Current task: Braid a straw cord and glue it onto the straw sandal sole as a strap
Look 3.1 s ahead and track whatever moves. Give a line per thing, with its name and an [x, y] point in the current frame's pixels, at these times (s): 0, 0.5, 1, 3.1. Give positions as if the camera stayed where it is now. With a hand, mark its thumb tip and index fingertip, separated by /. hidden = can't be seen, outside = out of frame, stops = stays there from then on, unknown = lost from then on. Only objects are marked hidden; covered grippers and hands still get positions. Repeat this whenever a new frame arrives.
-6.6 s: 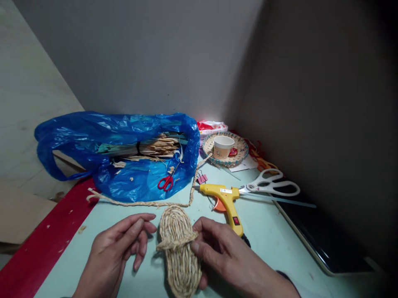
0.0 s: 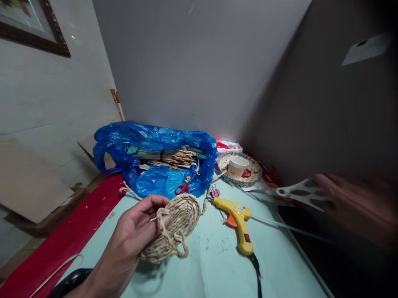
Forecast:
woven straw sandal sole: [172, 228] [168, 228] [175, 235] [179, 254]
left hand: [173, 212]/[170, 205] [170, 210]/[173, 203] [174, 216]/[184, 212] [183, 234]/[194, 226]

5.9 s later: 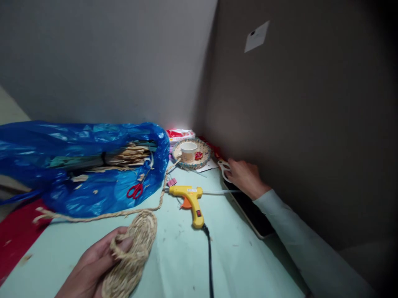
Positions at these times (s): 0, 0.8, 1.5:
woven straw sandal sole: [132, 256] [125, 243] [123, 249]
large white-handled scissors: [225, 169] [209, 173] [209, 173]
left hand: [136, 233]/[134, 230] [131, 229]/[129, 217] [138, 245]/[132, 233]
right hand: [227, 173]/[229, 168] [145, 242]/[142, 246] [140, 253]/[142, 257]

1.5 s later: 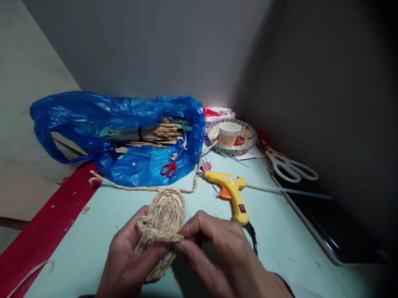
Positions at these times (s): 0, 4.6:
woven straw sandal sole: [162, 232] [101, 201]
left hand: [178, 234]/[169, 214] [95, 219]/[114, 229]
right hand: [180, 243]/[182, 248] [129, 239]/[133, 265]

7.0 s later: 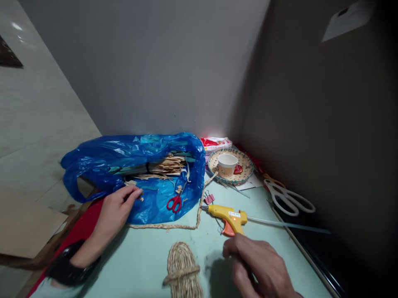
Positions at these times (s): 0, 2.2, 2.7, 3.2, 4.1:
long braided straw cord: [174, 227] [167, 172] [189, 216] [241, 225] [246, 252]
right hand: [238, 256]/[227, 263] [186, 167]/[182, 169] [231, 219]/[231, 232] [345, 239]/[338, 231] unknown

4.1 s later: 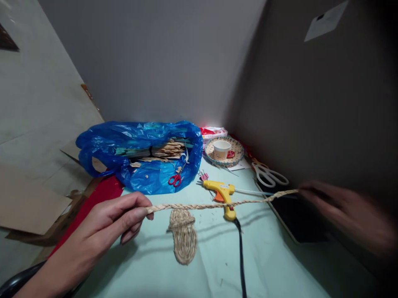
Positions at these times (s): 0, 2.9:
long braided straw cord: [230, 204] [188, 189]
left hand: [149, 204]/[148, 224] [193, 194]/[189, 198]

